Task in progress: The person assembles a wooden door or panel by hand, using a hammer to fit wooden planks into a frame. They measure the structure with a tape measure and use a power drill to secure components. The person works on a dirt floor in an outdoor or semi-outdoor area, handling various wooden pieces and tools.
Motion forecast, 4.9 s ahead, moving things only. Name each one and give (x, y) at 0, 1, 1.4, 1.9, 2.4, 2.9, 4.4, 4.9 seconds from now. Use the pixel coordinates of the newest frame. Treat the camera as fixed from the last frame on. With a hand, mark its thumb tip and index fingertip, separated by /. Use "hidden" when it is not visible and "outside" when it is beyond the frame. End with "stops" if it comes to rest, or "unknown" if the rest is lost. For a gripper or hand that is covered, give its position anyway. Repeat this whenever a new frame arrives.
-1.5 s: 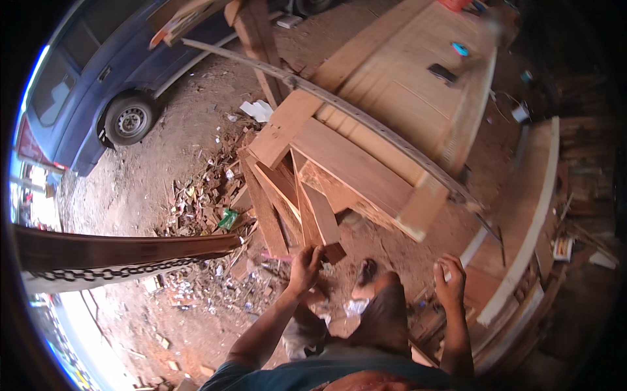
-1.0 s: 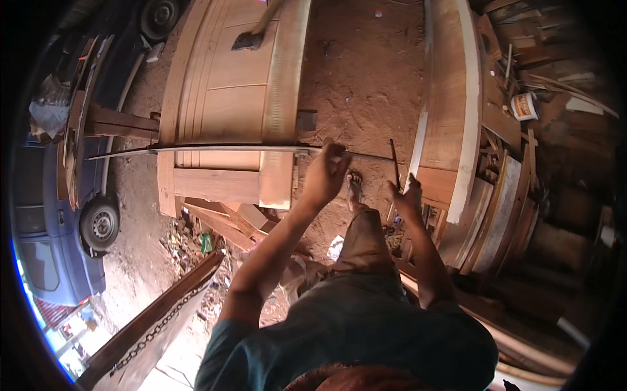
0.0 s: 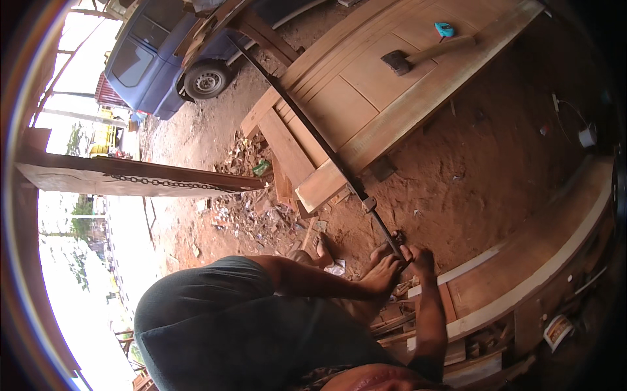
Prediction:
long metal bar clamp: (310, 127) (328, 127) (328, 127) (343, 134) (355, 145) (356, 151) (344, 144) (325, 137)
left hand: (400, 272)/(403, 265) (293, 226)/(295, 229) (269, 172)/(274, 177) (277, 97)/(275, 97) (285, 92)/(283, 99) (279, 91)/(284, 94) (273, 95)/(269, 92) (355, 280)/(361, 269)
right hand: (407, 247)/(413, 253) (383, 262)/(390, 260) (353, 243)/(360, 240) (389, 231)/(401, 224) (396, 239)/(401, 235) (392, 239)/(402, 235) (399, 249)/(411, 242) (424, 261)/(429, 242)

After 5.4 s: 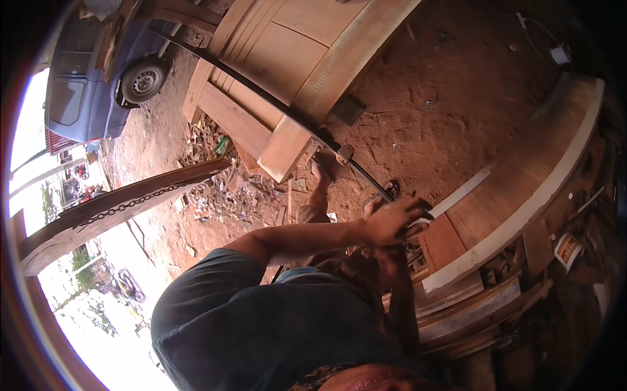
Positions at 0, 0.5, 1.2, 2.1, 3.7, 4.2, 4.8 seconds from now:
left hand: (422, 229)/(427, 219) (430, 261)/(436, 242) (440, 210)/(441, 197) (440, 198)/(429, 189) (443, 197)/(441, 192) (402, 266)/(400, 255) (459, 181)/(450, 184)
right hand: (385, 247)/(377, 241) (432, 208)/(419, 204) (427, 209)/(420, 201) (407, 234)/(385, 221) (402, 222)/(409, 215) (395, 192)/(405, 199) (393, 203)/(385, 198)

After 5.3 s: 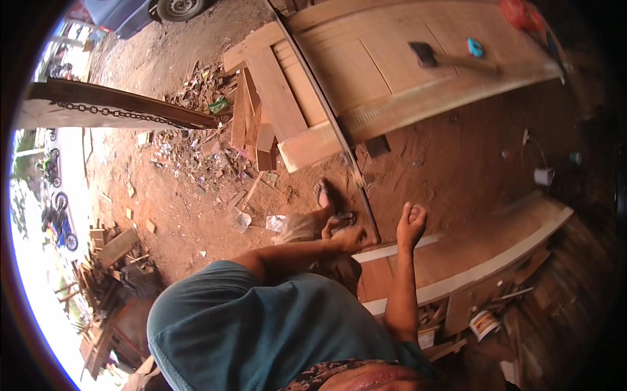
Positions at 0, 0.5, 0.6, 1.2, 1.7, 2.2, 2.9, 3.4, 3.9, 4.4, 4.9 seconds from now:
hatchet with wooden handle: (447, 61) (447, 61) (447, 61) (447, 61) (442, 66) (395, 124) (242, 166) (255, 189) (207, 192) (198, 191) (167, 132)
left hand: (373, 239)/(361, 238) (379, 248)/(367, 258) (379, 247)/(366, 258) (375, 253)/(363, 261) (270, 265)/(273, 267) (211, 258)/(214, 262) (183, 125)/(184, 123) (127, 83)/(128, 77) (140, 44)/(142, 41) (195, 21)/(198, 20) (277, 46)/(281, 43)
right hand: (409, 208)/(413, 211) (403, 210)/(409, 216) (403, 209)/(408, 216) (397, 187)/(404, 188) (455, 76)/(452, 62) (386, 124)/(393, 131) (233, 178)/(248, 172) (250, 190)/(257, 195) (208, 184)/(206, 192) (207, 186)/(206, 185) (176, 129)/(177, 125)

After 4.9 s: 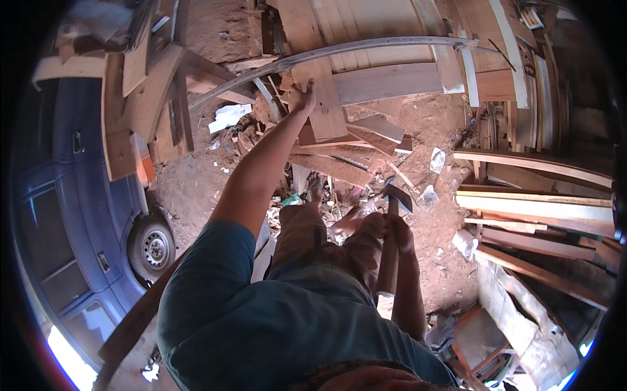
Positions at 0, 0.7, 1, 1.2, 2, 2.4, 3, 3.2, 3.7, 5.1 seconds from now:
hatchet with wooden handle: (393, 227) (383, 194) (365, 175) (382, 210) (340, 150) (368, 174) (389, 140) (392, 170) (404, 166) (417, 173)
left hand: (312, 80)/(297, 84) (315, 77)/(299, 88) (316, 79)/(299, 90) (315, 78)/(298, 90) (315, 79)/(298, 90) (333, 22)/(323, 18) (354, 19)/(353, 3) (353, 19)/(352, 2) (358, 17)/(352, 2) (317, 94)/(303, 100)
right hand: (394, 212)/(385, 214) (397, 196)/(390, 192) (376, 158)/(367, 156) (391, 200)/(385, 193) (351, 125)/(340, 127) (375, 155)/(369, 157) (406, 129)/(398, 123) (411, 156)/(404, 151) (406, 151)/(398, 156) (420, 178)/(414, 161)

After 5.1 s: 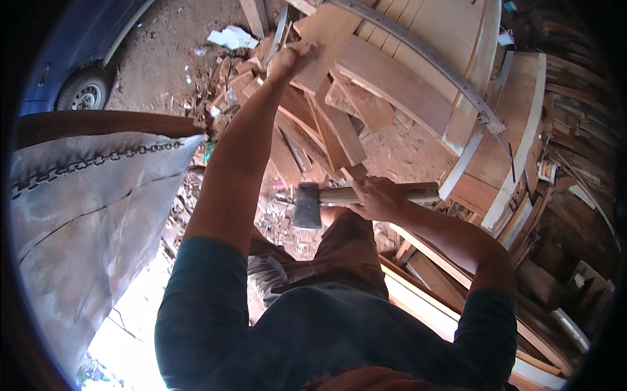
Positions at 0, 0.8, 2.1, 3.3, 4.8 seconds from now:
hatchet with wooden handle: (353, 196) (353, 158) (345, 197) (456, 127) (454, 125)
left hand: (318, 46)/(301, 47) (316, 45)/(311, 50) (315, 47)/(304, 54) (347, 42)/(302, 18) (344, 42)/(301, 16)
right hand: (353, 204)/(359, 181) (357, 166)/(360, 162) (341, 203)/(333, 191) (451, 129)/(464, 123) (448, 122)/(461, 119)

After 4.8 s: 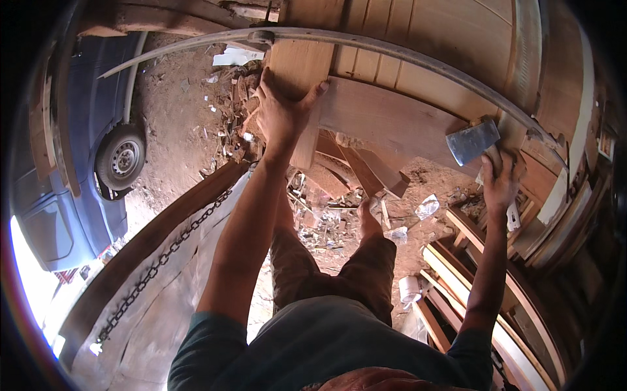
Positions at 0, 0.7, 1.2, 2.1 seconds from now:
hatchet with wooden handle: (493, 161) (387, 235) (381, 221) (388, 258)
left hand: (327, 90)/(263, 71) (320, 83)/(264, 68) (318, 82)/(261, 70) (322, 92)/(280, 74)
right hand: (484, 159)/(502, 150) (389, 214)/(383, 221) (423, 219)/(410, 206) (412, 240)/(402, 243)

